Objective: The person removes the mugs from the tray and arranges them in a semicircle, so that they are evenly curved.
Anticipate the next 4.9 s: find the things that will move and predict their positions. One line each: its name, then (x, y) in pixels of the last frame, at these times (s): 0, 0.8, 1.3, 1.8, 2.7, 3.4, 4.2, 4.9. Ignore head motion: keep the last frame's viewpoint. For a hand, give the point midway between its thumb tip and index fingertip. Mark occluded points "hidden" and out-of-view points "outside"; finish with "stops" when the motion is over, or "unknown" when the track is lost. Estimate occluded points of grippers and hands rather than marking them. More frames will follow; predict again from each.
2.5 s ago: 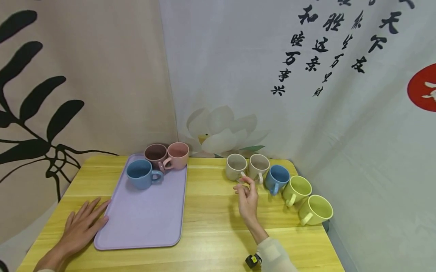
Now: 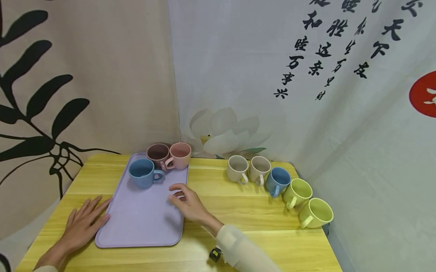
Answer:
blue mug: (142, 173) (142, 173) (142, 173) (142, 173) (143, 174) (142, 177) (165, 178) (198, 176)
right hand: (165, 192) (157, 190) (153, 189) (147, 185) (154, 175) (147, 190) (173, 191) (205, 189)

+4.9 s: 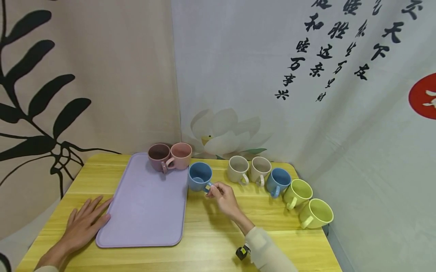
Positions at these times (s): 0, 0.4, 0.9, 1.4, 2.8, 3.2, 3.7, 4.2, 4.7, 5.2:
blue mug: (200, 176) (211, 173) (218, 175) stops
right hand: (206, 189) (215, 186) (222, 186) (224, 187) (227, 181) (219, 176) (192, 176) (172, 175) (162, 174) (157, 171)

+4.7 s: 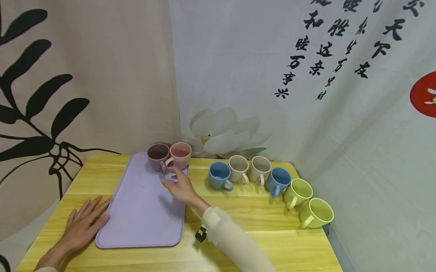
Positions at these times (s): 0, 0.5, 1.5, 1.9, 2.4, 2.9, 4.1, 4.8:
dark mauve mug: (159, 156) (159, 156) (153, 163) (146, 174) (157, 185) (179, 193) (211, 194) (213, 194)
right hand: (162, 174) (156, 171) (152, 177) (152, 187) (167, 196) (191, 204) (221, 204) (223, 202)

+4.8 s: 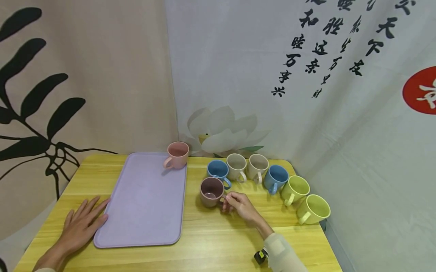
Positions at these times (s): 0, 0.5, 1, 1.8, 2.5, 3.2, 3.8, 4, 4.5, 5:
pink mug: (178, 154) (178, 154) (178, 154) (178, 154) (178, 154) (178, 154) (178, 154) (178, 154) (173, 160) (164, 169)
right hand: (221, 200) (229, 189) (229, 185) (190, 178) (155, 178) (157, 169) (160, 164) (160, 164) (166, 170) (161, 180)

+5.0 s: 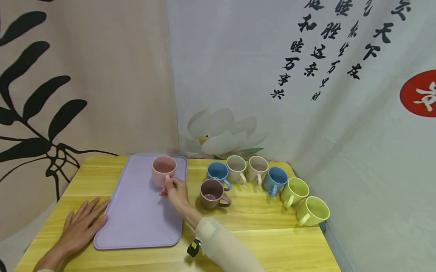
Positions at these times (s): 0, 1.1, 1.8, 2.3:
pink mug: (164, 171) (170, 207) (199, 220) (213, 223)
right hand: (161, 182) (184, 220) (215, 227) (228, 227)

